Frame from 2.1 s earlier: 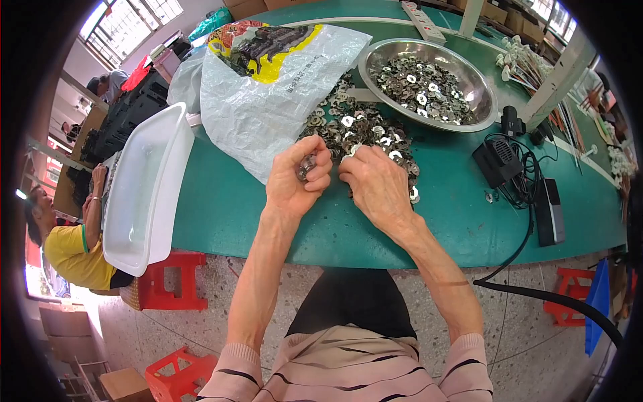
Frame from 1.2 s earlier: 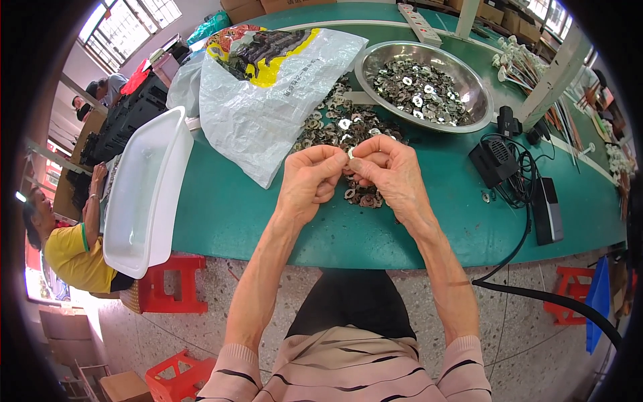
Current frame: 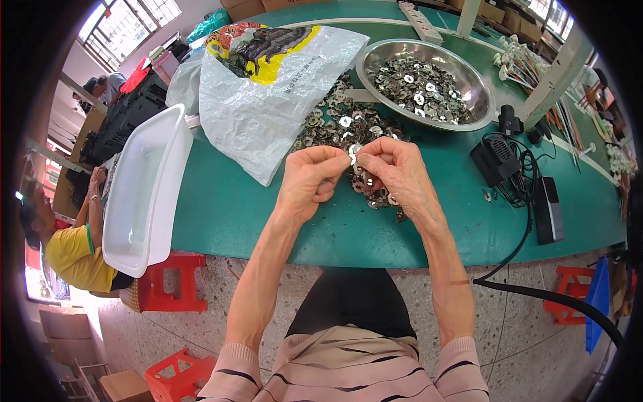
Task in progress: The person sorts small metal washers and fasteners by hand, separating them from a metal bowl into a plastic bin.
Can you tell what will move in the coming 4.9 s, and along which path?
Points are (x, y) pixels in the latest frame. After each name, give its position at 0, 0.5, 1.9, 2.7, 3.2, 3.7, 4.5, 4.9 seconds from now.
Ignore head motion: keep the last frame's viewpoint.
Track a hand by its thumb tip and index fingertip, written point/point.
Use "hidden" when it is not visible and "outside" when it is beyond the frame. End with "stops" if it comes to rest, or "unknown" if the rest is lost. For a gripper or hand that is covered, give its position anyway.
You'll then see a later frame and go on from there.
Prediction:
left hand: (345, 155)/(347, 159) (336, 154)/(339, 159) (351, 160)/(353, 151) (333, 147)/(339, 152) (326, 144)/(331, 149) (346, 158)/(350, 154) (348, 161)/(348, 154) (331, 151)/(336, 150)
right hand: (363, 159)/(362, 163) (360, 159)/(356, 158) (365, 155)/(356, 150) (361, 159)/(348, 154) stops

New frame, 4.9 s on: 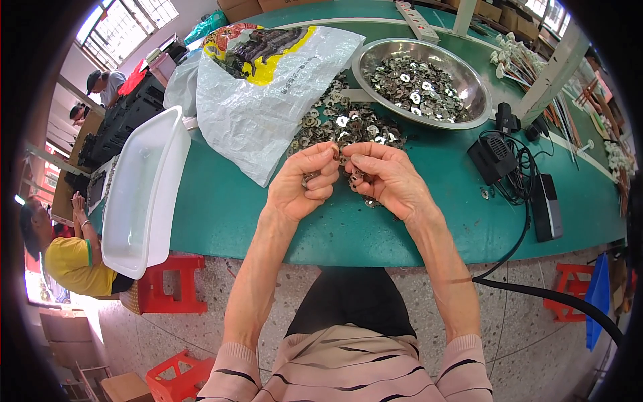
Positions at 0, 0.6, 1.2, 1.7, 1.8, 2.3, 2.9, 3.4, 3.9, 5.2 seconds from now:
handful of metal washers: (309, 178) (327, 92) hidden hidden hidden hidden hidden hidden hidden hidden
handful of metal washers: (357, 178) (358, 179) (356, 173) (361, 162) (362, 162) (368, 164) (371, 170) (374, 170) (376, 168) (385, 160)
left hand: (328, 150)/(333, 150) (357, 66)/(357, 67) (409, 53)/(408, 46) (365, 168)/(370, 149) (364, 169)/(369, 150) (354, 157)/(356, 142) (349, 149)/(352, 141) (343, 150)/(341, 144) (337, 148)/(333, 143) (349, 190)/(347, 174)
right hand: (356, 157)/(346, 153) (351, 160)/(342, 157) (352, 155)/(343, 152) (373, 143)/(362, 139) (373, 142)/(360, 139) (376, 139)/(361, 138) (368, 143)/(357, 141) (368, 140)/(361, 145) (371, 137)/(363, 148) (382, 135)/(374, 133)

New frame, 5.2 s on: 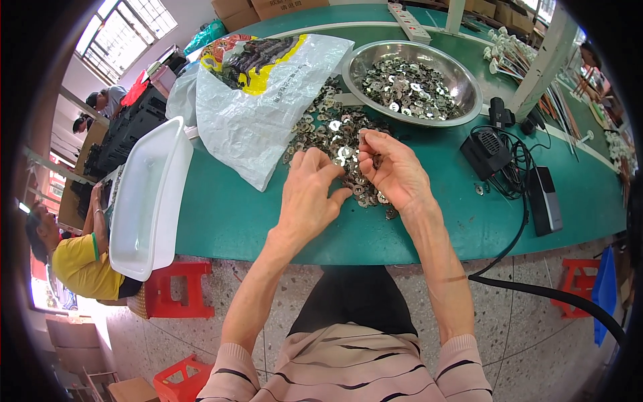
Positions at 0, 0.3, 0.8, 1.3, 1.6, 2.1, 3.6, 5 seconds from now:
handful of metal washers: (376, 161) (375, 161) (367, 172) (365, 179) hidden hidden hidden hidden
left hand: (343, 192)/(341, 176) (337, 196)/(335, 189) (329, 173)/(328, 171) (336, 175)/(333, 170) (332, 177)/(329, 171) (327, 177)/(326, 170) stops
right hand: (372, 136)/(364, 135) (371, 135)/(365, 138) (356, 146)/(349, 149) (347, 156)/(342, 160) (343, 160)/(342, 165) (340, 161)/(341, 167) stops

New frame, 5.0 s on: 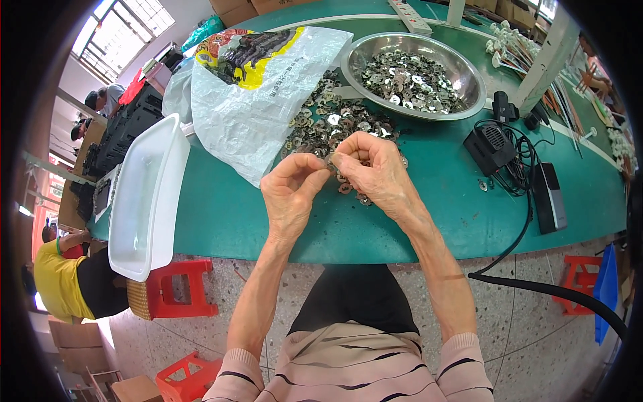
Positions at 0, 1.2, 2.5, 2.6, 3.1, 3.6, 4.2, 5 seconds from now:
left hand: (325, 174)/(321, 166) (323, 171)/(320, 164) (317, 165)/(315, 160) (320, 166)/(316, 160) (331, 173)/(327, 161) (322, 166)/(320, 153) (314, 159)/(322, 151) (322, 159)/(329, 159)
right hand: (337, 159)/(338, 163) (340, 161)/(340, 165) (338, 159)/(337, 163) (336, 162)/(335, 164) (334, 163)/(334, 162) (337, 163)/(334, 160) (342, 163)/(338, 147) (340, 157)/(333, 153)

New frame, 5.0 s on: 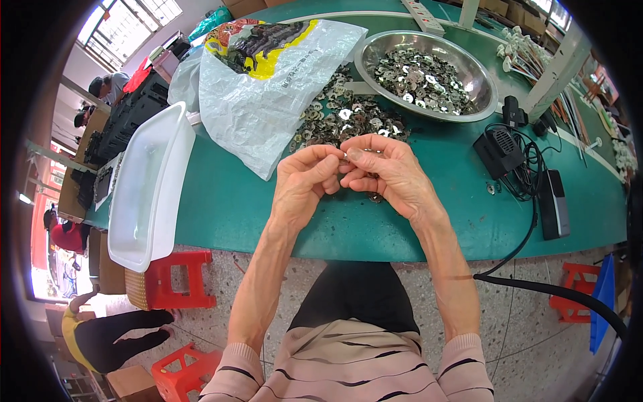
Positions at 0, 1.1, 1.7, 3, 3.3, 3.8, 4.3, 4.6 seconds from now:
handful of metal washers: (370, 174) (369, 159) (368, 156) hidden hidden hidden hidden hidden
small bunch of metal washers: (344, 156) (321, 159) (338, 169) hidden (330, 165) (318, 172) (332, 182) (338, 184)
left hand: (334, 153)/(340, 154) (321, 136)/(334, 139) (367, 164)/(367, 156) (345, 148)/(352, 142) (326, 144)/(340, 141) (326, 144)/(336, 152) (349, 152)/(358, 168) (356, 157)/(363, 173)
right hand: (352, 153)/(345, 148) (372, 131)/(353, 127) (380, 125)/(357, 120) (363, 150)/(359, 135) (355, 152)/(352, 136) (367, 171)/(359, 161) (405, 221)/(407, 206) (398, 216)/(399, 209)

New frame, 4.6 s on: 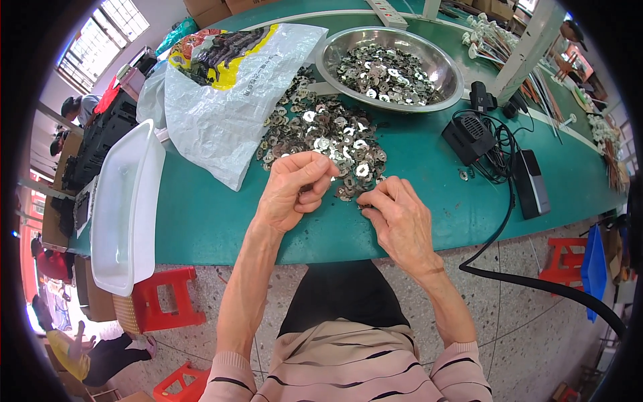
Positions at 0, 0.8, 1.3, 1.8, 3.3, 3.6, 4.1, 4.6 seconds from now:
small metal washer: (362, 206) (369, 204) (355, 192) hidden hidden hidden hidden hidden
small metal washer: hidden hidden hidden hidden (342, 195) (356, 186) (358, 187) (347, 185)
left hand: (322, 158)/(331, 173) (354, 189)/(360, 189) (351, 190)/(356, 187) unknown
right hand: (371, 213)/(371, 205) (378, 204)/(377, 202) (362, 191)/(367, 191) (422, 196)/(445, 173) (352, 204)/(353, 195) (361, 188)/(360, 185) (359, 189)/(363, 185) (355, 202)/(356, 187)

